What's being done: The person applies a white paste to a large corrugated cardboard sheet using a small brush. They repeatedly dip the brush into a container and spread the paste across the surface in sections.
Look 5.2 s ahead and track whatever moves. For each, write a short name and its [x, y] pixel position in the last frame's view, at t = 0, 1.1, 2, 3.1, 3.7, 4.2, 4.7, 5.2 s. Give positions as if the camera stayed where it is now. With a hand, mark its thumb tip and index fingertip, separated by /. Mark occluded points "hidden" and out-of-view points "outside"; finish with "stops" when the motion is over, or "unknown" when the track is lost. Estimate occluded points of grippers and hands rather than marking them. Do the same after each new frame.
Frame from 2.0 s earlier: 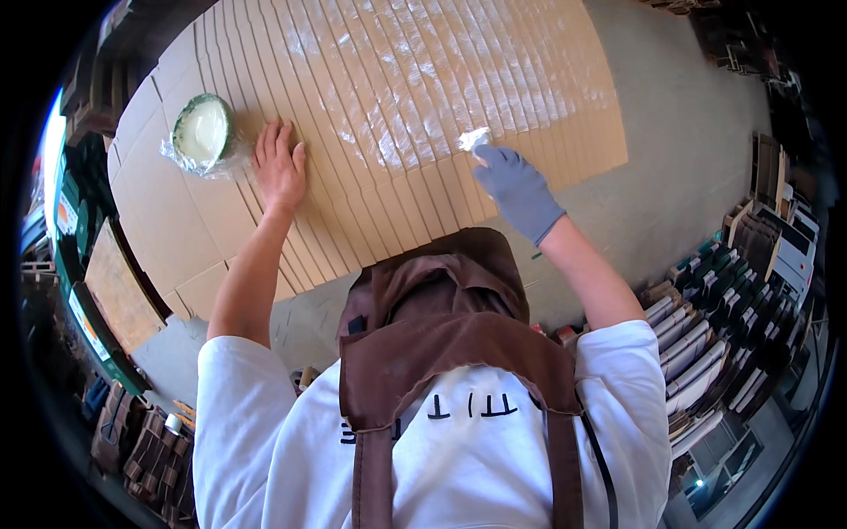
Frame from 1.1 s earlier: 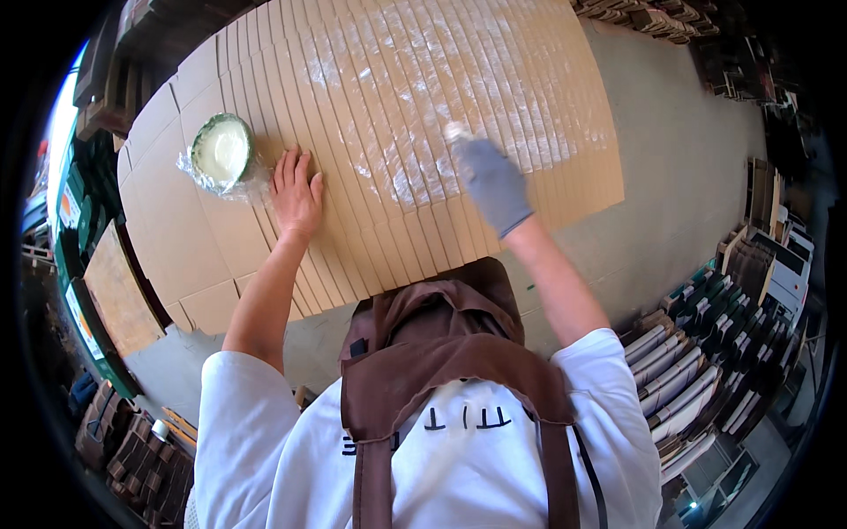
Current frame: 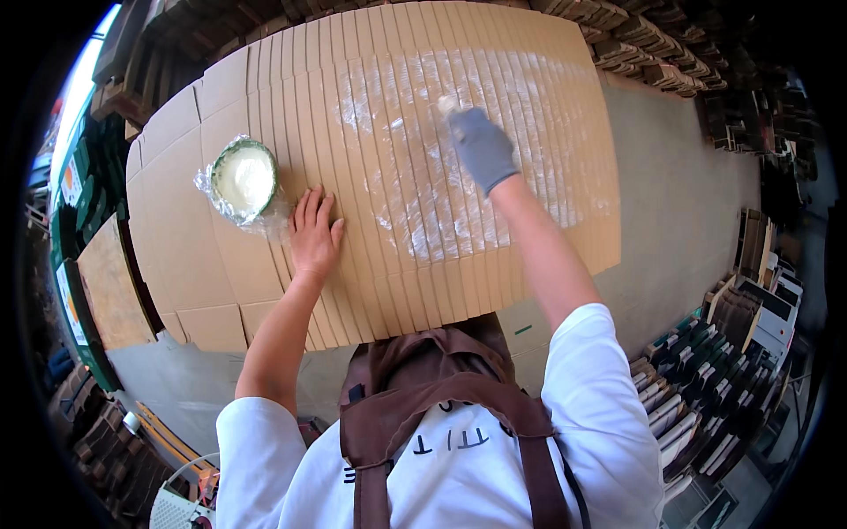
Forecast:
small wooden-handled brush: [451, 114] [424, 82] [507, 86] [567, 204] [549, 169] [539, 157] [561, 179] [598, 209]
right hand: [457, 128]/[457, 124] [425, 94]/[426, 93] [518, 81]/[518, 80] [565, 214]/[566, 209] [548, 180]/[548, 175] [534, 171]/[534, 163] [566, 187]/[564, 182] [608, 218]/[606, 211]

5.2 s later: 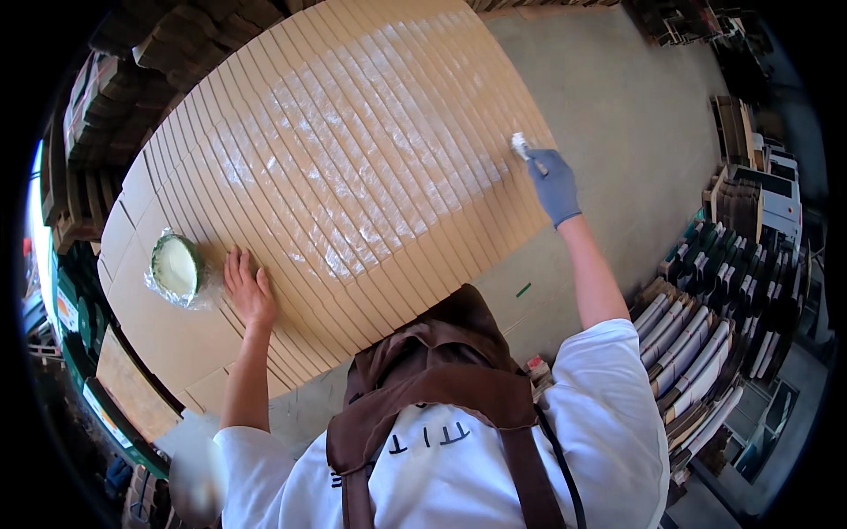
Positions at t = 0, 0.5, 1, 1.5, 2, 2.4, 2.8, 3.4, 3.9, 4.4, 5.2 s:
small wooden-handled brush: [527, 152] [437, 106] [307, 135] [307, 130] [175, 258] [181, 243] [221, 223] [218, 197] [251, 124] [236, 158] [221, 152]
left hand: [261, 270]/[245, 250] [263, 270]/[247, 250] [272, 266]/[254, 248] [279, 264]/[260, 246] [284, 258]/[265, 239] [286, 256]/[267, 236] [286, 257]/[268, 237] [273, 286]/[264, 269] [271, 321]/[260, 307] [249, 340]/[238, 332] [275, 328]/[255, 306]
right hand: [541, 158]/[537, 151] [453, 127]/[440, 116] [308, 133]/[308, 131] [310, 114]/[316, 115] [169, 259]/[173, 250] [177, 239]/[180, 236] [231, 207]/[224, 213] [236, 181]/[228, 186] [247, 119]/[250, 116] [230, 148]/[235, 145] [215, 153]/[223, 147]

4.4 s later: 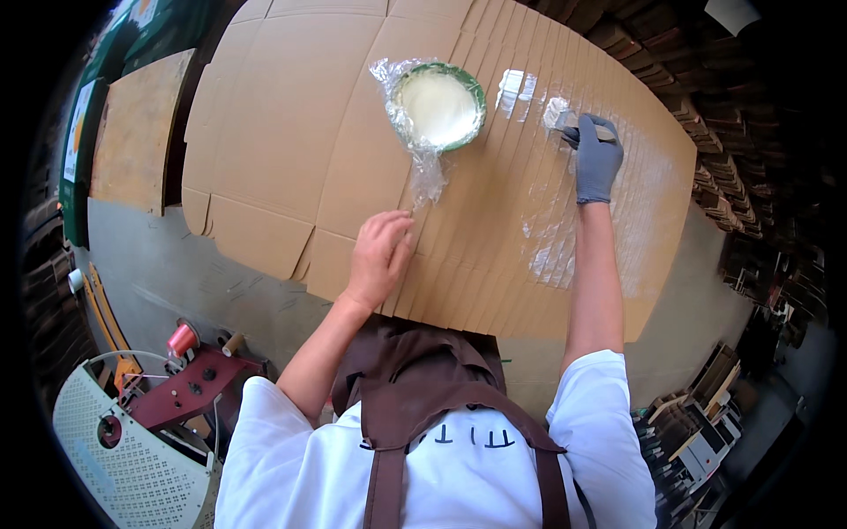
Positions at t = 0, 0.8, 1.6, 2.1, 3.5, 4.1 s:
small wooden-handled brush: [570, 120] [573, 105] [559, 190] [545, 189] [494, 112] [547, 116]
left hand: [408, 237]/[405, 220] [423, 247]/[436, 215] [422, 245]/[434, 210] [420, 244]/[433, 211] [420, 130]/[407, 105] [420, 127]/[412, 103]
right hand: [582, 115]/[578, 113] [571, 100]/[574, 103] [575, 189]/[570, 189] [548, 190]/[545, 183] [536, 123]/[520, 117] [585, 127]/[574, 121]

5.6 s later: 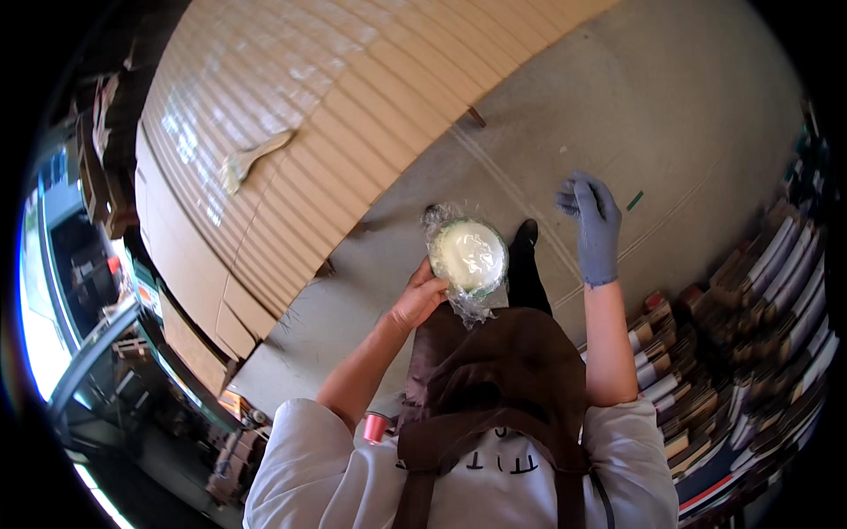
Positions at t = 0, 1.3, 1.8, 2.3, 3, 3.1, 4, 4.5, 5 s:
small wooden-handled brush: [253, 156] [253, 156] [253, 156] [253, 156] [252, 158] [236, 167] [185, 176] [199, 225] [222, 164]
green plastic-lined paste bowl: [468, 257] [389, 119] hidden hidden hidden hidden hidden hidden hidden
left hand: [445, 281]/[446, 247] [416, 168]/[415, 171] [460, 323]/[461, 320] [216, 228]/[205, 215] [224, 212]/[213, 198] stops
right hand: [576, 186]/[568, 176] [509, 263]/[504, 261] [560, 240]/[555, 241] [360, 142]/[360, 121] [311, 139]/[312, 121] [291, 142]/[296, 122] [232, 180]/[226, 171] [246, 206]/[239, 193] [294, 163]/[274, 156]

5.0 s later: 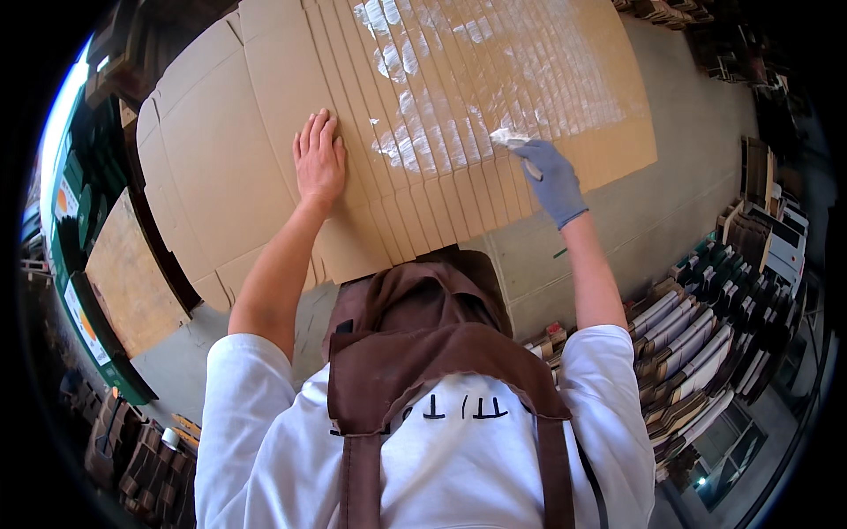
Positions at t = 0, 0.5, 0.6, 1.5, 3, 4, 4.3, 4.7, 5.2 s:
small wooden-handled brush: [517, 147] [515, 161] [541, 148] [533, 104] [477, 24] [482, 121] [526, 120] [555, 114] [516, 96]
right hand: [519, 170]/[507, 154] [531, 176]/[518, 160] [537, 172]/[526, 157] [522, 127]/[520, 116] [479, 34]/[480, 31] [506, 129]/[504, 123] [541, 130]/[538, 121] [551, 132]/[550, 123] [513, 119]/[512, 111]

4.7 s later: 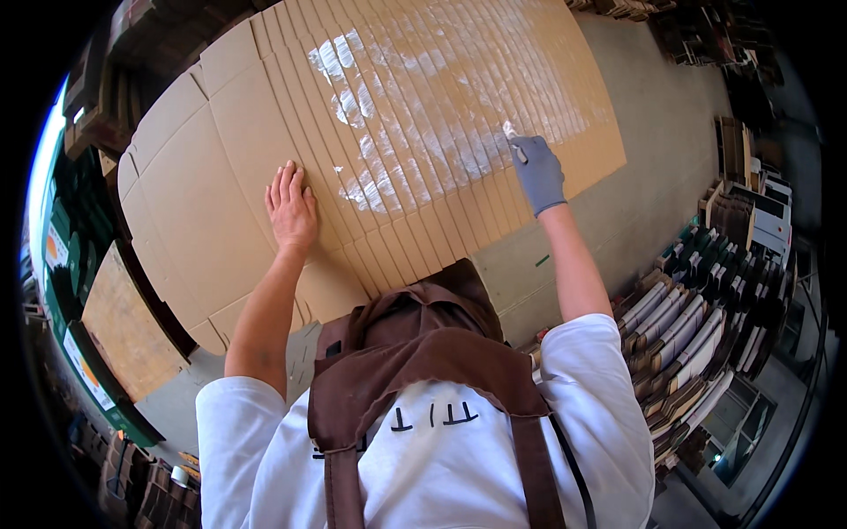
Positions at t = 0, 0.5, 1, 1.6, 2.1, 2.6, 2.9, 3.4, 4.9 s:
small wooden-handled brush: [513, 140] [474, 130] [485, 112] [456, 83] [525, 78] [522, 90] [527, 108] [539, 133] [365, 202]
right hand: [514, 154]/[512, 145] [474, 147]/[472, 139] [488, 131]/[485, 120] [469, 88]/[467, 78] [519, 85]/[519, 80] [520, 101]/[519, 96] [528, 115]/[525, 108] [540, 143]/[535, 139] [374, 198]/[376, 193]

